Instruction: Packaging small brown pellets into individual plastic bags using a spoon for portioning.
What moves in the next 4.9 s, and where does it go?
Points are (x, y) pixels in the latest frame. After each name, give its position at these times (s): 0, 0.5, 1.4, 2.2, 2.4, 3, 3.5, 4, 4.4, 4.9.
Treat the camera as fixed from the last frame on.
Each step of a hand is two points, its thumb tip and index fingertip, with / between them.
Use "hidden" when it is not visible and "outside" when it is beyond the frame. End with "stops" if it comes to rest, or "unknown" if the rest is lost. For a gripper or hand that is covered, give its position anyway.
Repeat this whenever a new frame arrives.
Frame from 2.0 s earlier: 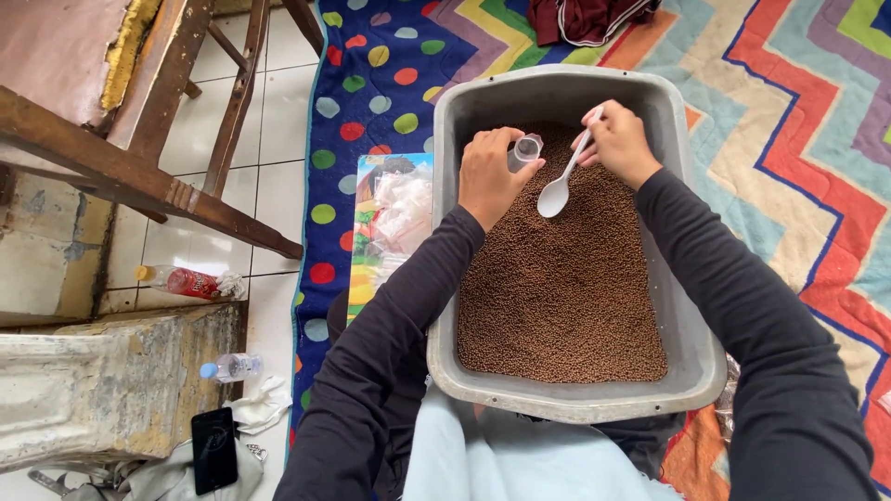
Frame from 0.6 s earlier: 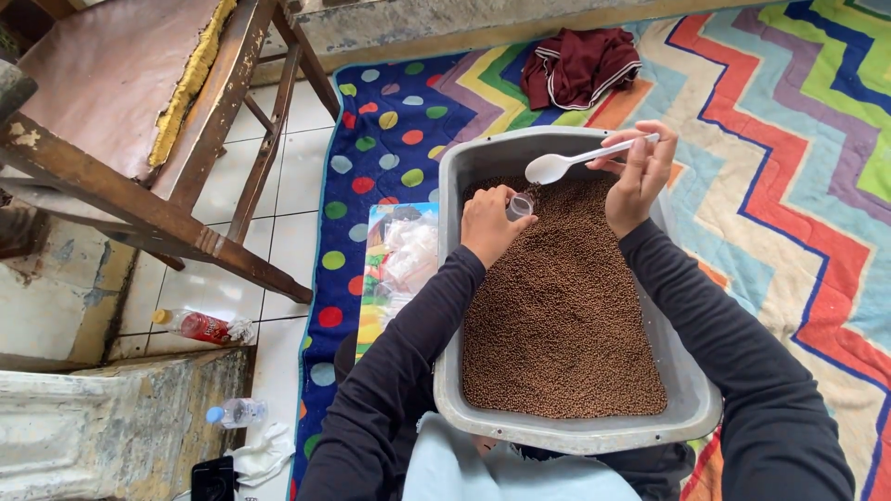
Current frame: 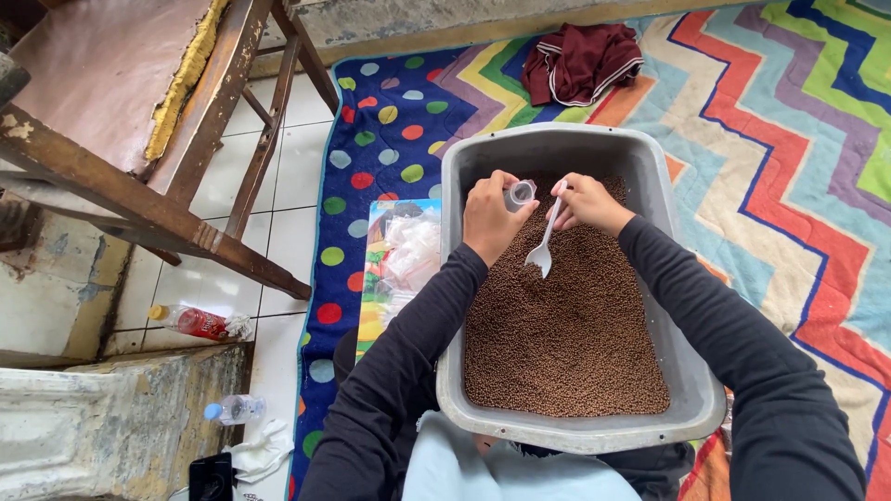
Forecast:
white plastic spoon: (548, 232) (586, 185) (592, 153) (561, 214) (552, 226) (595, 157) (598, 147) (606, 134) (567, 195) (553, 220)
left hand: (535, 208)/(513, 190) (535, 209)/(514, 189) (544, 215)/(522, 194) (546, 201)/(518, 180) (545, 199)/(518, 177) (543, 193)/(517, 171) (546, 201)/(524, 177) (542, 202)/(520, 179) (542, 199)/(517, 175) (532, 190)/(508, 170)
right hand: (562, 188)/(555, 192) (621, 135)/(614, 133) (664, 116)/(653, 108) (592, 170)/(582, 175) (574, 185)/(564, 189) (655, 122)/(650, 121) (667, 120)/(663, 109) (675, 123)/(672, 107) (601, 154)/(591, 153) (580, 169)/(572, 173)

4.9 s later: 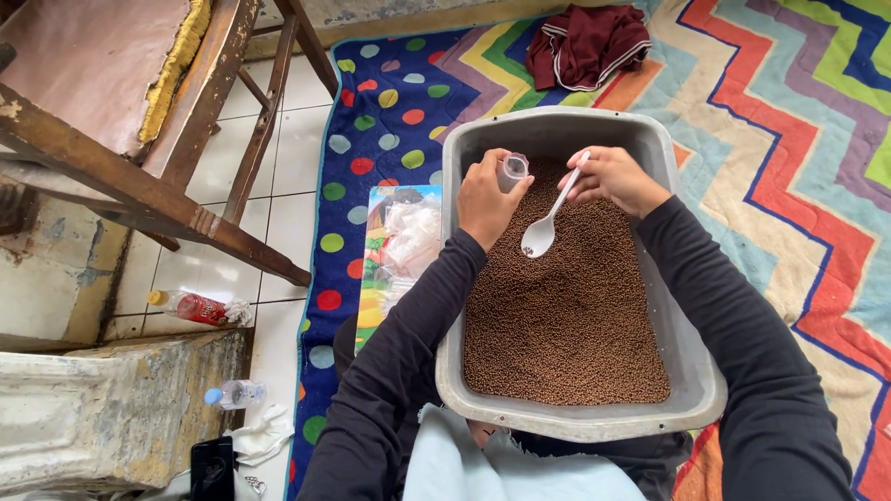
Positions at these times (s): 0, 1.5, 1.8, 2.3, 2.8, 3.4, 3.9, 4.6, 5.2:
white plastic spoon: (551, 213) (591, 134) (583, 129) (576, 169) (557, 215) (603, 137) (598, 135) (607, 130) (566, 215)
small clear plastic bag: (512, 171) (524, 178) (524, 175) (519, 172) (518, 176) (526, 179) (531, 188) (526, 183) (525, 182)
left hand: (530, 182)/(506, 162) (540, 187)/(518, 165) (541, 181)/(519, 165) (542, 179)/(516, 162) (536, 185)/(515, 165) (541, 195)/(521, 171) (546, 202)/(527, 179) (540, 196)/(523, 178) (535, 196)/(519, 176)
right hand: (580, 161)/(572, 165) (659, 101)/(655, 89) (641, 102)/(636, 93) (616, 123)/(607, 126) (581, 167)/(573, 172) (672, 101)/(669, 93) (670, 105)/(665, 96) (679, 106)/(668, 96) (586, 170)/(577, 175)

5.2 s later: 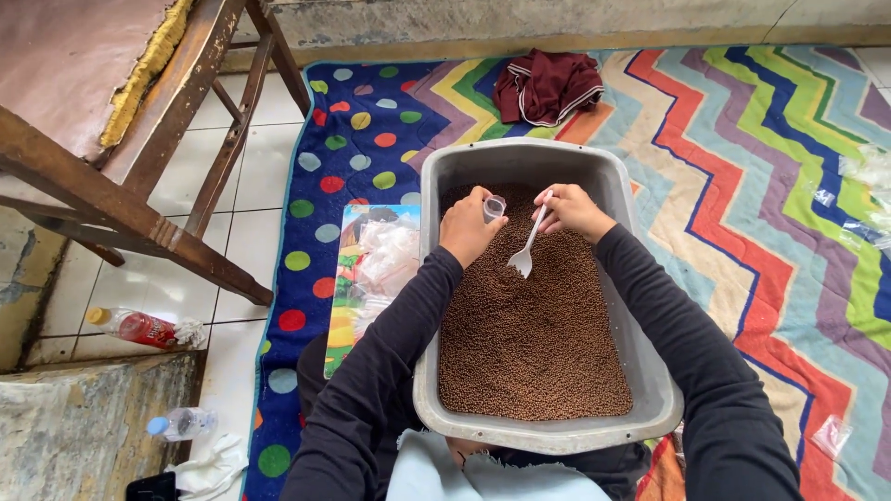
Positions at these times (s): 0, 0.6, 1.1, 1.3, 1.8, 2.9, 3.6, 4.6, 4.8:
white plastic spoon: (530, 239) (550, 179) (549, 170) (548, 169) (548, 167) (539, 184) (537, 160) (531, 196) (537, 169)
small clear plastic bag: (493, 209) (491, 211) (495, 212) (495, 213) (494, 211) (474, 195) (484, 202) (468, 193) (472, 195)
left hand: (503, 221)/(488, 203) (498, 226)/(485, 207) (504, 227)/(488, 208) (505, 228)/(490, 209) (505, 223)/(489, 208) (495, 203)/(469, 186) (503, 214)/(481, 197) (484, 198)/(469, 184) (488, 204)/(469, 188)
right hand: (547, 198)/(539, 203) (607, 148)/(598, 144) (610, 140)/(601, 133) (607, 140)/(597, 132) (611, 140)/(601, 134) (587, 145)/(579, 143) (598, 134)/(591, 131) (565, 154)/(557, 153) (588, 138)/(582, 134)

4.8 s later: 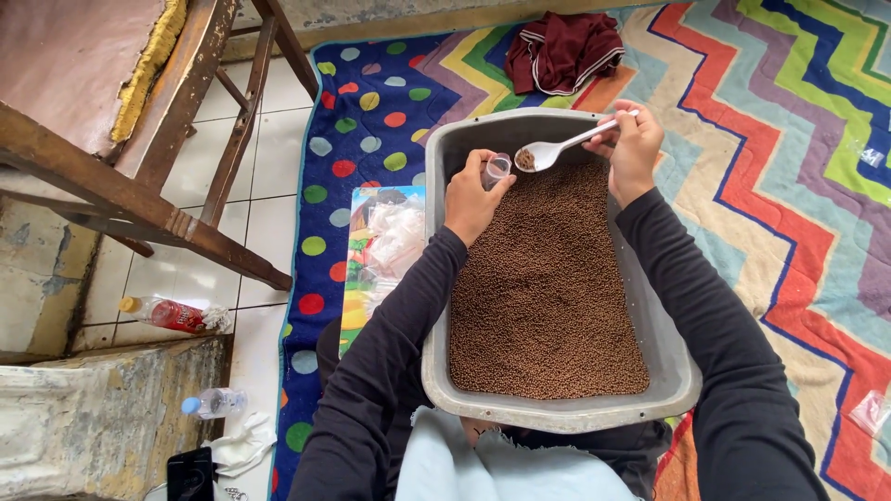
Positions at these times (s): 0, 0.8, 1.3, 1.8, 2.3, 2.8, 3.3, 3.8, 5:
white plastic spoon: (567, 143) (564, 134) (543, 206) (534, 237) (575, 135) (553, 124) (532, 203) (528, 197) (549, 126)
left hand: (512, 179)/(493, 162) (522, 184)/(502, 165) (514, 177)/(496, 163) (509, 166)/(490, 155) (514, 176)/(494, 159) (514, 176)/(495, 166) (504, 164)/(486, 153) (503, 164)/(483, 152) (513, 180)/(494, 165)
right hand: (625, 110)/(619, 105) (626, 107)/(623, 96) (586, 125)/(577, 120) (540, 186)/(529, 191) (632, 104)/(627, 88) (608, 100)/(605, 87) (549, 157)/(541, 158) (554, 152)/(545, 153) (610, 107)/(608, 99)

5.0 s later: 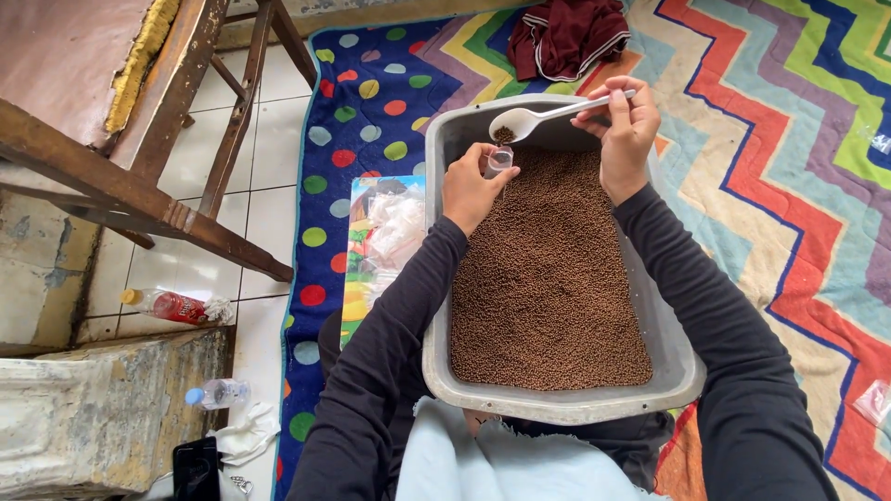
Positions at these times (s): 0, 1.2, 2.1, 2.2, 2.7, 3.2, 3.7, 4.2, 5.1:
white plastic spoon: (551, 114) (556, 154) (563, 117) (565, 119) (551, 216) (570, 140) (562, 119) (580, 115) (573, 130)
right hand: (615, 92)/(612, 84) (606, 111)/(596, 110) (630, 98)/(624, 89) (632, 101)/(627, 91) (565, 170)/(558, 174) (626, 107)/(617, 98) (627, 98)/(622, 91) (646, 93)/(646, 86) (632, 98)/(629, 88)

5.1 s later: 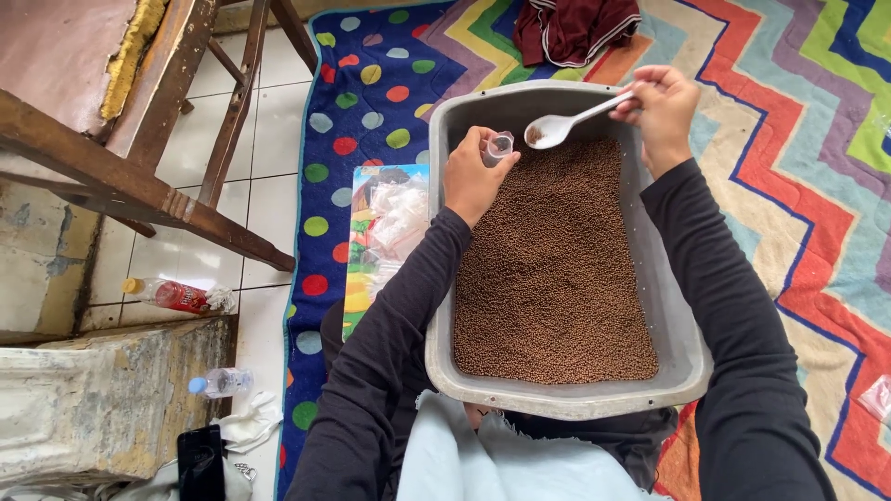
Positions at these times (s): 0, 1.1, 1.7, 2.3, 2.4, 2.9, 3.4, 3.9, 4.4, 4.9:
white plastic spoon: (578, 118) (573, 170) (558, 207) (549, 202) (552, 201) stops
small clear plastic bag: (497, 147) (503, 149) (512, 145) (547, 121) (541, 122) (539, 137) (538, 141) (523, 157) (526, 161) (535, 143)
left hand: (514, 156)/(493, 144) (521, 155)/(496, 148) (532, 148)/(502, 147) (542, 133)/(537, 118) (539, 133)/(533, 122) (540, 138)/(536, 130) (549, 143)/(544, 135) (532, 176)/(521, 168) (534, 172)/(524, 168) (544, 144)/(538, 157)
right hand: (639, 84)/(636, 73) (608, 121)/(594, 118) (524, 175)/(521, 164) (546, 141)/(555, 131) (546, 135)/(553, 131) (552, 136)/(555, 134) (554, 139)/(552, 144) (570, 134)/(562, 145) (572, 137)/(564, 149) (554, 148)/(552, 151)

